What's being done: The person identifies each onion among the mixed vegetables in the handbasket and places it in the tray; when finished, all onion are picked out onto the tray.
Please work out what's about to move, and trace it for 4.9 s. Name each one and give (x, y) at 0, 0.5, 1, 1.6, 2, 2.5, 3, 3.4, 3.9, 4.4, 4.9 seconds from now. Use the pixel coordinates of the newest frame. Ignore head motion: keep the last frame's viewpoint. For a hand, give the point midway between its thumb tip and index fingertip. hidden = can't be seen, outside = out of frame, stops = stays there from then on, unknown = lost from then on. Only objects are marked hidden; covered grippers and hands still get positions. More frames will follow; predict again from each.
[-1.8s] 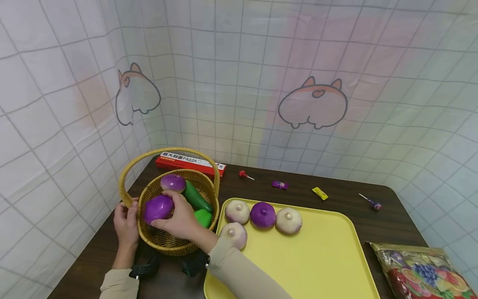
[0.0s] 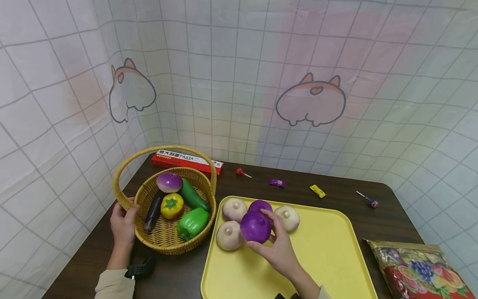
purple onion: (255, 227) (271, 235) (264, 239) (264, 241) (261, 240) stops
right hand: (253, 222) (268, 229) (264, 235) (263, 238) (263, 238) (263, 238) (263, 238) (266, 234) (261, 227) (214, 207) (178, 186)

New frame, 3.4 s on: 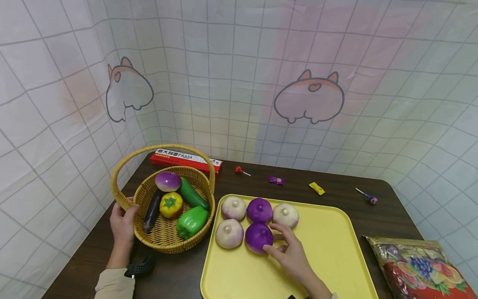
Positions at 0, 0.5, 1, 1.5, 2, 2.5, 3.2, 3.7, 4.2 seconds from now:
white onion with purple base: (167, 181) (167, 181) (167, 181) (167, 181) (168, 181) (168, 182) (155, 194) (156, 191) (160, 194)
right hand: (265, 232) (260, 226) (212, 206) (177, 185) (175, 173) (174, 173) (155, 189) (155, 187) (159, 189)

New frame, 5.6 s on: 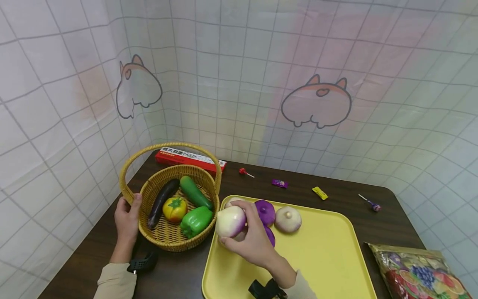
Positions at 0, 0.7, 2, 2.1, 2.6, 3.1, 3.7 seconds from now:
white onion with purple base: (231, 222) (281, 229) (294, 246) (295, 246) (291, 247) stops
right hand: (226, 218) (276, 224) (290, 241) (290, 241) (289, 242) (289, 242) (296, 237)

